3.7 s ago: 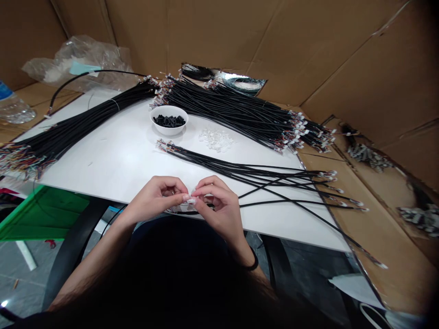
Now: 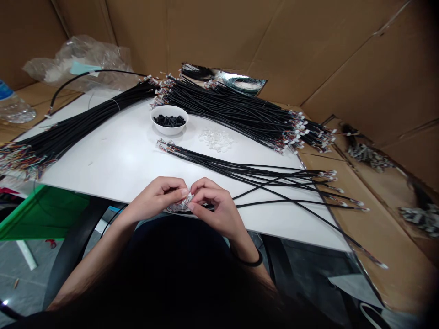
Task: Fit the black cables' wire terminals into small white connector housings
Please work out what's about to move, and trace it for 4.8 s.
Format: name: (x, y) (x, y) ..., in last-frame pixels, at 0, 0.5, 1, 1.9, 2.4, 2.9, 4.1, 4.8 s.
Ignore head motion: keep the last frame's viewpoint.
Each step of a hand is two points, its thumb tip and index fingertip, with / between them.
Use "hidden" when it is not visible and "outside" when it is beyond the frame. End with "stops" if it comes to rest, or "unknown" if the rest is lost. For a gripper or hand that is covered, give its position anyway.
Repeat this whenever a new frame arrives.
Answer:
right hand: (188, 204)/(192, 210) (192, 202)/(194, 209) (190, 200)/(189, 206) (189, 199)/(190, 207) (189, 200)/(191, 208) (188, 201)/(190, 208) (189, 199)/(187, 202) (193, 193)/(190, 200)

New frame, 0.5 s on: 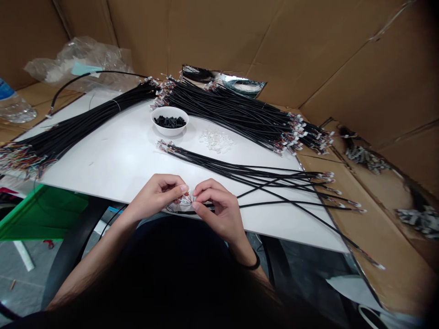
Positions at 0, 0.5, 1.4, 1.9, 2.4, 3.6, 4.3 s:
right hand: (191, 203)/(194, 209) (190, 200)/(189, 206) (189, 200)/(190, 207) (189, 201)/(190, 209) (188, 201)/(190, 208) (189, 199)/(187, 202) (193, 193)/(190, 200)

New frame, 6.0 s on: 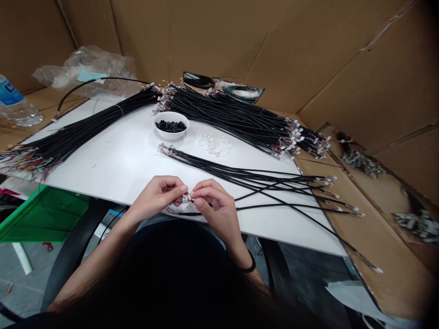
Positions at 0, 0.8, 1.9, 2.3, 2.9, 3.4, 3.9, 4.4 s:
left hand: (191, 187)/(184, 199) (191, 187)/(185, 200) (191, 186)/(183, 198) (190, 186)/(184, 198) (188, 185)/(186, 195) (186, 184)/(186, 190) (182, 191)/(187, 189) (181, 191)/(187, 189)

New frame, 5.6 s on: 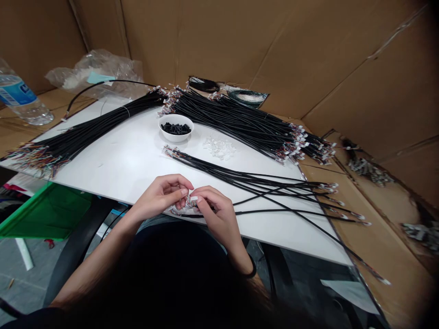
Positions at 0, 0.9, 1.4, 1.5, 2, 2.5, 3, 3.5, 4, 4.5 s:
left hand: (192, 192)/(191, 191) (194, 198)/(192, 189) (194, 199)/(190, 190) (193, 199)/(190, 190) (195, 199)/(190, 200) (195, 198)/(191, 201) (196, 202)/(190, 201) (195, 197)/(191, 201) stops

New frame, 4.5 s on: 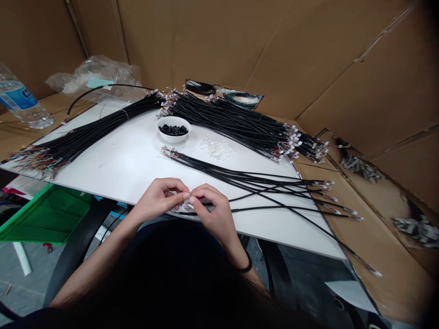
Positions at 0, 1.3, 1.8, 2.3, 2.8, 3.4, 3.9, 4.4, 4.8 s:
black cable with thin colored wires: (259, 191) (260, 191) (260, 189) (260, 186) (253, 185) stops
small white connector housing: (189, 196) (193, 208) (193, 198) (190, 193) stops
left hand: (193, 195)/(189, 199) (195, 211)/(193, 211) (196, 200)/(188, 208) (192, 190)/(186, 202) stops
right hand: (191, 197)/(190, 202) (194, 197)/(194, 204) (195, 196)/(195, 204) (197, 197)/(197, 206) (197, 199)/(196, 208) (197, 198)/(197, 209) (197, 198)/(197, 210) (196, 199)/(195, 211) (196, 199)/(193, 211)

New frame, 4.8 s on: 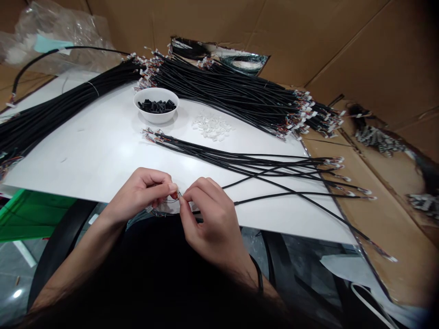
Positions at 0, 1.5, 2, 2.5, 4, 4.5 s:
left hand: (178, 186)/(172, 201) (177, 186)/(170, 202) (177, 187)/(170, 202) (177, 186)/(170, 201) (181, 194)/(166, 206) (178, 189)/(168, 206)

